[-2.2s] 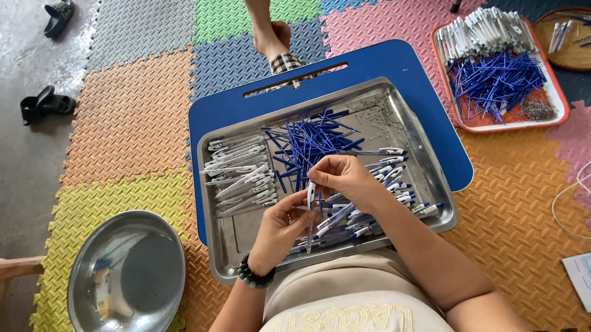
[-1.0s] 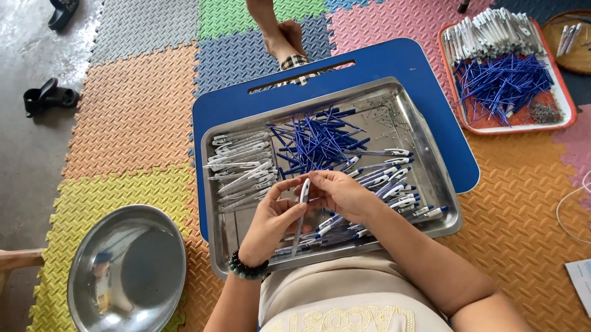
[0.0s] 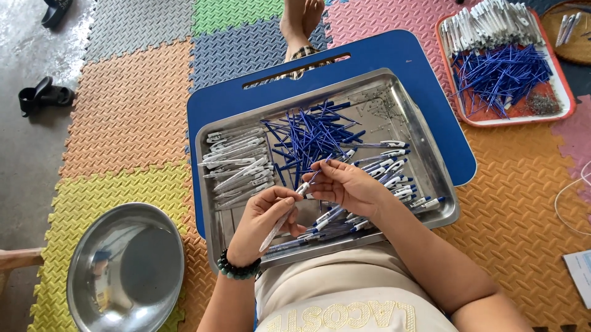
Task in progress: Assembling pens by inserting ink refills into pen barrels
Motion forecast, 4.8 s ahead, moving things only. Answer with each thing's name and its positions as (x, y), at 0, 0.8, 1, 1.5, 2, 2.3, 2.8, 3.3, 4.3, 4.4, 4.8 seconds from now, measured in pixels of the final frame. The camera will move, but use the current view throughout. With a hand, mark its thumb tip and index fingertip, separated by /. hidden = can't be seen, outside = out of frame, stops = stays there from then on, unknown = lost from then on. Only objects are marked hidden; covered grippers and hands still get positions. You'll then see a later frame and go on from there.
clear pen barrel with white clip: (284, 217) (248, 174) hidden hidden hidden hidden hidden hidden hidden hidden hidden
clear pen barrel with white clip: hidden hidden hidden hidden hidden hidden hidden hidden (314, 174) (309, 159) (302, 195)
thin blue ink refill: (318, 172) (339, 142) (346, 114) (342, 103) (345, 124) (353, 151) hidden hidden hidden (337, 151) (355, 152)
left hand: (290, 200)/(298, 198) (249, 188)/(239, 160) (234, 181)/(240, 170) (247, 182)/(245, 167) (318, 208)/(319, 194) (295, 193)/(296, 180) (301, 194)/(305, 190) (303, 199)/(306, 191) (312, 184)/(312, 169) (306, 170)/(307, 153) (303, 192)/(301, 174)
right hand: (327, 162)/(314, 165) (338, 141)/(339, 138) (337, 117)/(340, 112) (336, 107)/(336, 105) (337, 139)/(336, 140) (360, 154)/(354, 150) (356, 174)/(359, 167) (376, 132)/(375, 132) (337, 177)/(339, 171) (339, 159)/(340, 149) (353, 148)/(338, 164)

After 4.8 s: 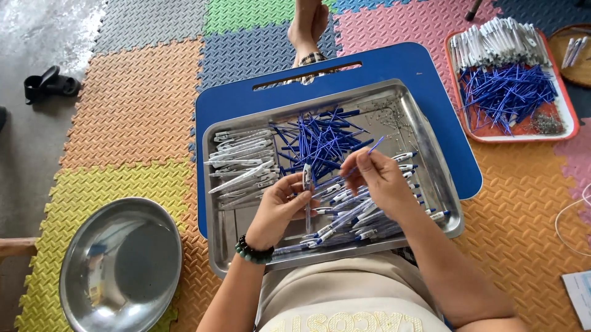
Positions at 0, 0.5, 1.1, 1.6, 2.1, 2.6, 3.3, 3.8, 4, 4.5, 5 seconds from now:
clear pen barrel with white clip: (307, 196) (294, 199) (293, 200) (293, 198) (303, 193) (304, 195) (304, 194) (305, 196) (305, 195) (305, 201) (310, 206)
thin blue ink refill: hidden hidden hidden (387, 90) (336, 163) (339, 187) (333, 210) (340, 191) (337, 195) hidden hidden
left hand: (309, 193)/(307, 175) (297, 196)/(295, 179) (296, 196)/(295, 180) (294, 196)/(292, 175) (306, 198)/(300, 174) (305, 201)/(297, 176) (306, 200)/(298, 176) (307, 202)/(298, 177) (308, 203)/(299, 177) (308, 202)/(304, 180) (313, 211)/(311, 185)
right hand: (362, 152)/(346, 167) (331, 140)/(326, 139) (322, 131)/(323, 129) (374, 104)/(376, 104) (315, 177)/(319, 176) (308, 191)/(316, 188) (306, 195)/(311, 196) (310, 191)/(315, 189) (308, 188)/(313, 189) (329, 154)/(335, 120) (317, 160)/(315, 168)

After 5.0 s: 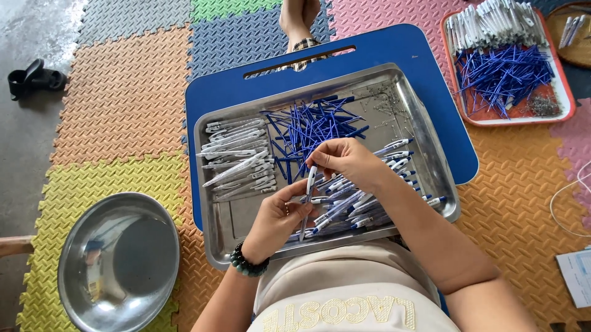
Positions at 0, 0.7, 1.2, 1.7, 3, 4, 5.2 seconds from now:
clear pen barrel with white clip: (307, 201) (301, 205) (283, 210) (285, 220) hidden hidden hidden
thin blue ink refill: hidden hidden hidden (316, 161) (424, 71) (393, 151) (315, 154)
left hand: (310, 206)/(308, 180) (302, 207)/(301, 181) (284, 200)/(292, 198) (289, 212)/(299, 209) (263, 154)/(248, 135) (266, 157)/(249, 137) (315, 178)/(321, 165)
right hand: (313, 154)/(311, 162) (317, 148)/(312, 142) (307, 175)/(300, 182) (324, 156)/(316, 156) (418, 82)/(419, 77) (389, 160)/(392, 154) (315, 158)/(313, 151)

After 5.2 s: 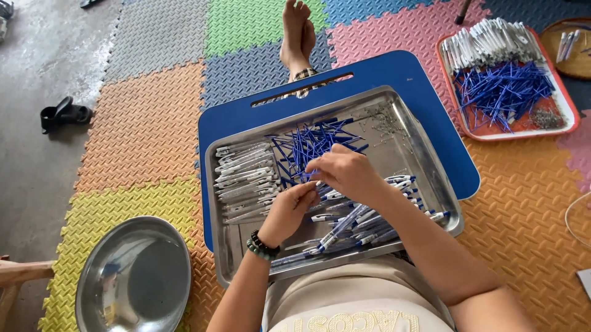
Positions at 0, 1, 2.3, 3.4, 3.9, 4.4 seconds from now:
clear pen barrel with white clip: (316, 185) (308, 192) (319, 204) (317, 218) (311, 215) (288, 207)
thin blue ink refill: (311, 172) (334, 174) hidden hidden hidden hidden
left hand: (314, 195)/(320, 182) (309, 196)/(307, 177) (319, 205)/(320, 186) (314, 216)/(318, 182) (313, 204)/(316, 182) (290, 192)/(295, 196)
right hand: (312, 176)/(310, 169) (310, 186)/(316, 181) (320, 165)/(322, 171) (337, 144)/(340, 136) (321, 163)/(322, 172) (324, 164)/(323, 174)

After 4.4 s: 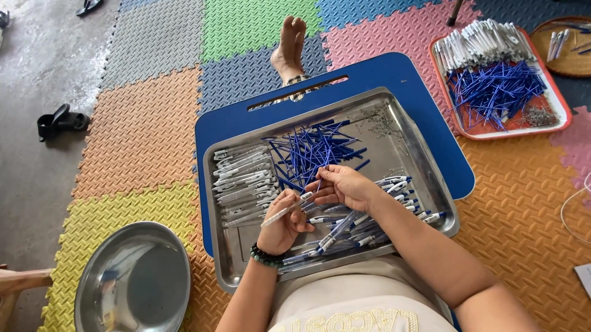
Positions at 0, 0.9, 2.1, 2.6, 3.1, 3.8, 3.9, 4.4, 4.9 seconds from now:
clear pen barrel with white clip: (286, 209) (249, 176) hidden hidden hidden hidden hidden hidden hidden
clear pen barrel with white clip: hidden hidden (323, 199) (305, 206) (306, 209) (302, 208) (300, 207) (306, 214) (301, 225)
thin blue ink refill: (319, 183) (379, 123) (370, 155) (346, 173) (335, 190) (321, 210) (325, 177) hidden hidden
left hand: (289, 194)/(294, 198) (237, 178)/(243, 172) (321, 208)/(319, 198) (305, 209)/(305, 182) (306, 212)/(305, 187) (302, 210)/(298, 188) (299, 210)/(295, 188) (306, 217)/(304, 192) (300, 226)/(300, 198)
right hand: (322, 166)/(321, 176) (383, 132)/(385, 129) (366, 159)/(372, 159) (324, 184)/(329, 180) (308, 204)/(313, 196) (301, 203)/(293, 197) (308, 193)/(308, 156) (305, 176)/(308, 179) (323, 145)/(326, 133)

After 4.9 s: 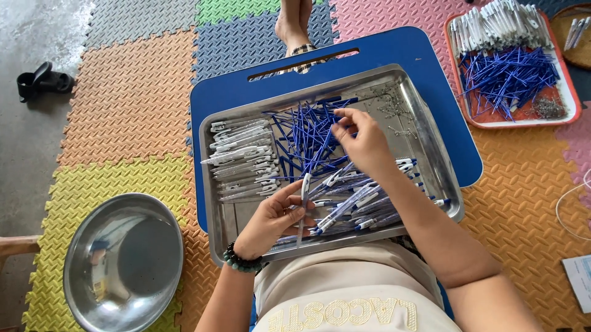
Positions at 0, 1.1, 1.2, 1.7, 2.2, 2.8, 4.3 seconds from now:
clear pen barrel with white clip: (303, 208) (243, 147) hidden hidden hidden hidden hidden
clear pen barrel with white clip: hidden hidden hidden hidden (316, 191) (307, 201) (304, 195)
thin blue ink refill: hidden (362, 140) (387, 127) (428, 99) (417, 119) (348, 166) hidden
left hand: (302, 210)/(303, 180) (244, 155)/(244, 142) (234, 142)/(240, 133) (252, 141)/(256, 130) (321, 197)/(316, 189) (304, 195)/(308, 176) (303, 193)/(301, 171)
right hand: (330, 126)/(334, 114) (377, 130)/(371, 133) (403, 116)/(398, 119) (427, 95)/(416, 96) (431, 106)/(412, 120) (327, 182)/(330, 176) (323, 167)/(336, 128)

